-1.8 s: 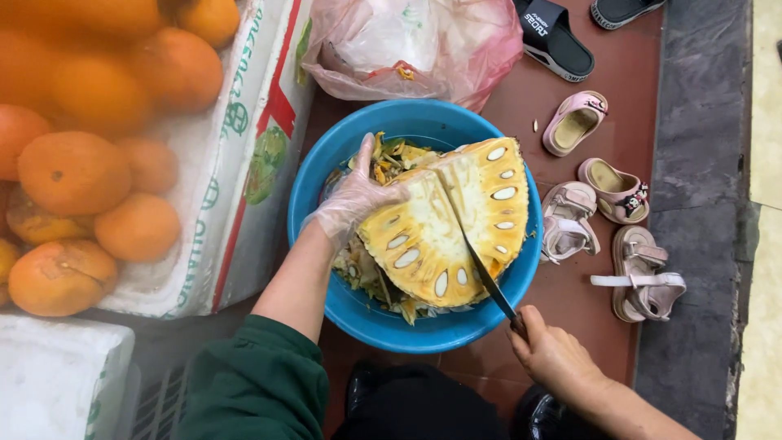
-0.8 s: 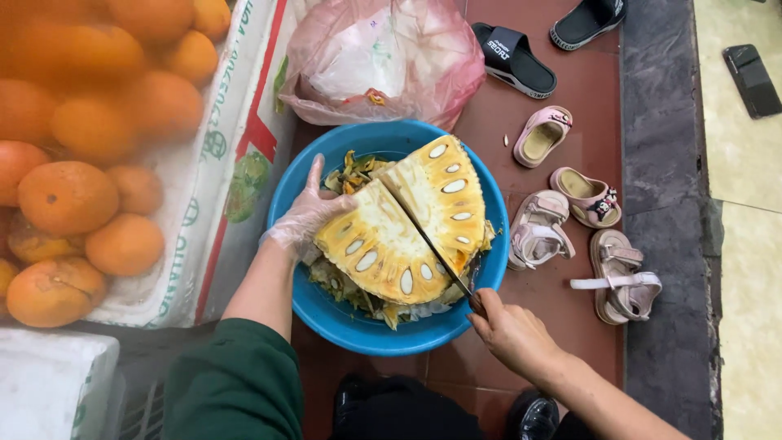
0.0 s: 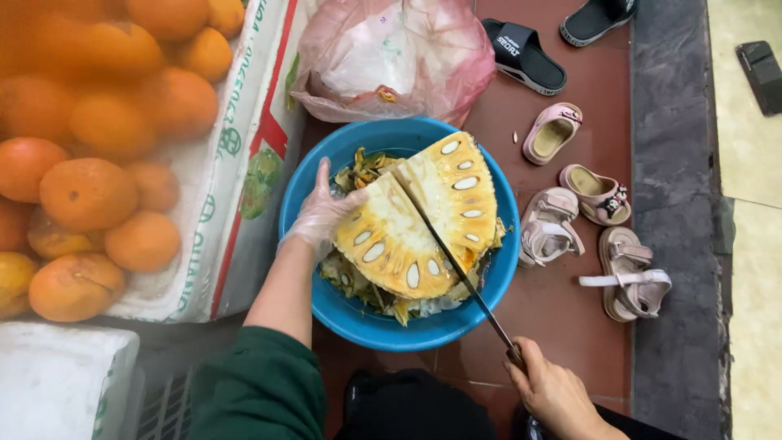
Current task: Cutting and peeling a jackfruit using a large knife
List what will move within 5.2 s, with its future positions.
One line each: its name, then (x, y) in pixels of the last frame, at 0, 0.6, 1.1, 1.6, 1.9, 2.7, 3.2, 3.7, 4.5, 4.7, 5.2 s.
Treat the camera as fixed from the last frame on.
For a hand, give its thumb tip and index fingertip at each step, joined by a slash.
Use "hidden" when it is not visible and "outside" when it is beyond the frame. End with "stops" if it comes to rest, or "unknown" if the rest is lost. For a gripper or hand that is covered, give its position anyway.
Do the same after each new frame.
large knife with wooden handle: (469, 286) (452, 255) (451, 248) (441, 237) (439, 223) (450, 249) (450, 248) (451, 259) (460, 246) (451, 243) (378, 279)
jackfruit wedge: (391, 242) (384, 228) (384, 226) (386, 226) (387, 224) (375, 223) (374, 229) (374, 231) (380, 223) (376, 225) (313, 260)
jackfruit wedge: (456, 196) (448, 175) stops
left hand: (367, 190)/(323, 157) (355, 185)/(324, 157) (356, 185)/(323, 160) (359, 184)/(326, 153) (366, 182)/(326, 156) (340, 183)/(309, 158) (335, 193)/(319, 176) (332, 193)/(315, 179) (295, 196)/(316, 199) (314, 193)/(348, 193) (245, 227)/(256, 221)
right hand: (507, 367)/(517, 347) (470, 302)/(486, 302) (482, 323)/(474, 274) (471, 293)/(459, 252) (461, 270)/(444, 228) (465, 284)/(472, 272) (464, 285)/(468, 271) (467, 299)/(470, 279) (478, 301)/(479, 249) (460, 282)/(451, 230) (414, 348)/(396, 294)

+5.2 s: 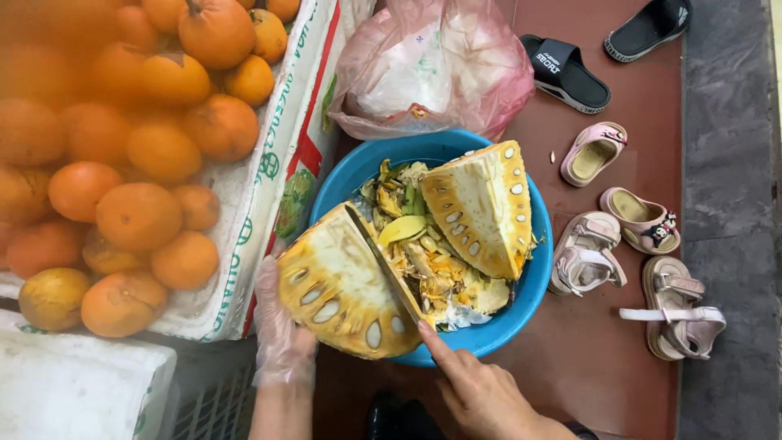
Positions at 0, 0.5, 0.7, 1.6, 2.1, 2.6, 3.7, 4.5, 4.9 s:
large knife with wooden handle: (408, 306) (461, 296) (475, 278) (464, 271) (450, 270) (447, 274) (471, 295) (477, 293) (482, 304)
jackfruit wedge: (345, 286) (395, 237) (399, 236) (411, 238) (410, 234) (418, 234) (426, 226) (420, 221) (419, 220)
left hand: (280, 253)/(290, 245) (362, 184)/(350, 179) (364, 183)/(354, 179) (382, 176)/(370, 177) (387, 176)/(373, 177) (391, 172)/(378, 175) (394, 166)/(380, 170) (397, 156)/(383, 163) (395, 157)/(380, 162)
right hand: (443, 380)/(427, 323) (468, 335)/(467, 280) (488, 349)/(496, 287) (466, 317)/(475, 251) (456, 316)/(457, 248) (451, 315)/(452, 250) (493, 359)/(476, 284) (513, 351)/(485, 287) (509, 369)/(491, 299)

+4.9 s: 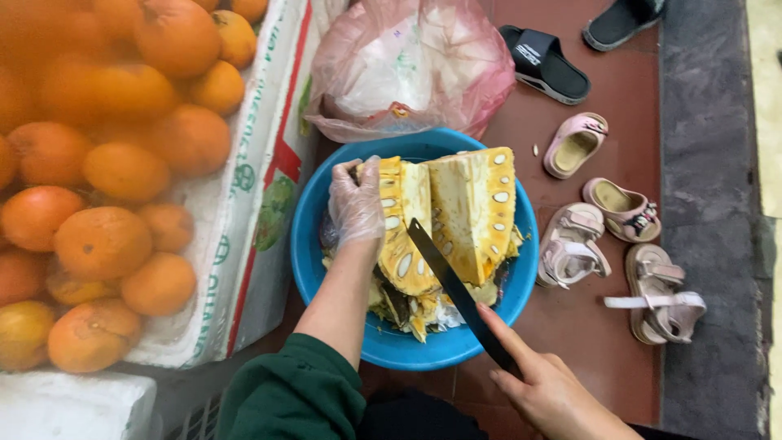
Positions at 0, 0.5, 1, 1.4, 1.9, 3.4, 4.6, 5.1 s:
large knife with wooden handle: (467, 308) (456, 297) (461, 295) (456, 288) (462, 296) (471, 281) (478, 309) (451, 315)
jackfruit wedge: (401, 224) (404, 225) (402, 224) (400, 222) (389, 219) (369, 238) (344, 264) (377, 267)
left hand: (372, 162)/(358, 166) (373, 163)/(359, 169) (376, 161)/(361, 167) (378, 160)/(363, 163) (376, 154)/(364, 160) (324, 187)/(326, 190) (279, 240)/(294, 240) (351, 269)/(324, 239)
right hand: (496, 372)/(476, 302) (480, 352)/(457, 285) (510, 361)/(471, 299) (514, 350)/(471, 298) (520, 347)/(481, 305) (471, 320)/(472, 248) (484, 379)/(489, 302) (455, 372)/(457, 292)

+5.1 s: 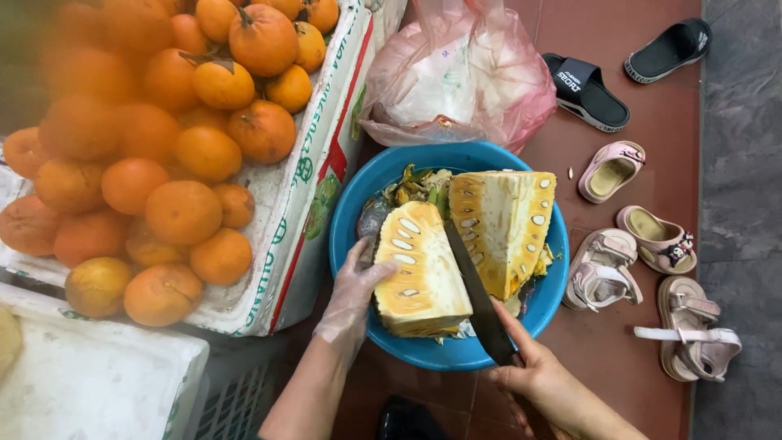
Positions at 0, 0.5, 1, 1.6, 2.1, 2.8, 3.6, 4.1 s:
large knife with wooden handle: (486, 320) (496, 283) (524, 270) (543, 298) (516, 291) (521, 318) (501, 322) (493, 321)
jackfruit wedge: (418, 266) (413, 218) (433, 218) (448, 240) (453, 245) (455, 243) (448, 232) (450, 230)
left hand: (396, 264)/(368, 237) (397, 234)/(366, 211) (428, 240)/(378, 203) (442, 231)/(406, 202) (450, 231)/(415, 196) (458, 230)/(428, 194) (444, 204)/(414, 178) (439, 199)/(411, 177)
right hand: (488, 376)/(494, 300) (497, 313)/(489, 245) (523, 288)/(530, 222) (542, 316)/(540, 246) (509, 305)/(525, 238) (516, 346)/(521, 264) (508, 387)/(515, 303) (501, 379)/(499, 299)

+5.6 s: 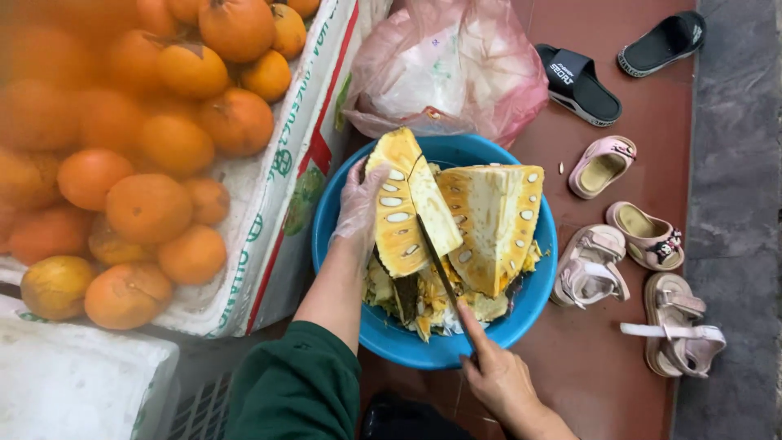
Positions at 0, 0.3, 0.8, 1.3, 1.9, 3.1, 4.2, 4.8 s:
large knife with wooden handle: (447, 288) (453, 280) (442, 259) (440, 247) (452, 241) (448, 241) (466, 255) (461, 251)
jackfruit wedge: (407, 203) (412, 199) (399, 194) (406, 201) (420, 195) (414, 198) (429, 213) (424, 212)
left hand: (380, 164)/(368, 155) (390, 158)/(376, 150) (372, 155)/(361, 154) (379, 163)/(371, 162) (399, 152)/(386, 144) (424, 158)/(393, 153) (424, 181)/(400, 165) (421, 181)/(402, 167)
right hand: (460, 353)/(462, 296) (470, 347)/(470, 296) (468, 317)/(456, 266) (464, 309)/(444, 252) (478, 309)/(459, 237) (474, 305)/(451, 246) (499, 333)/(472, 265) (512, 334)/(473, 266)

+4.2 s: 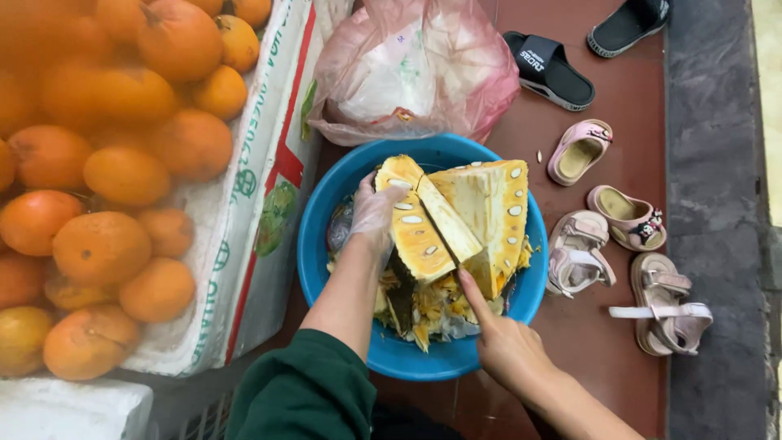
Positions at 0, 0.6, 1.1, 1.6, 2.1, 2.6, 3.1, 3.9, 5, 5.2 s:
large knife with wooden handle: (455, 262) (449, 258) (496, 304) (503, 315) (557, 344) (557, 365) (549, 370) (501, 349) (478, 304) (470, 280)
jackfruit wedge: (415, 220) (410, 220) (402, 230) (414, 254) (452, 281) (477, 278) (474, 277) (453, 270) (419, 259) (416, 253)
left hand: (407, 188)/(382, 173) (403, 188)/(384, 175) (392, 198)/(368, 180) (403, 226)/(371, 205) (452, 278)/(416, 239) (479, 287)/(455, 248) (478, 293)/(456, 252) (452, 259)/(414, 222) (412, 238)/(378, 216) (409, 230)/(376, 213)
right hand: (493, 339)/(462, 271) (506, 340)/(462, 272) (539, 351)/(493, 279) (518, 379)/(510, 283) (559, 387)/(554, 278) (568, 402)/(546, 289) (560, 407)/(539, 301) (529, 407)/(504, 317) (510, 368)/(482, 296) (501, 356)/(467, 285)

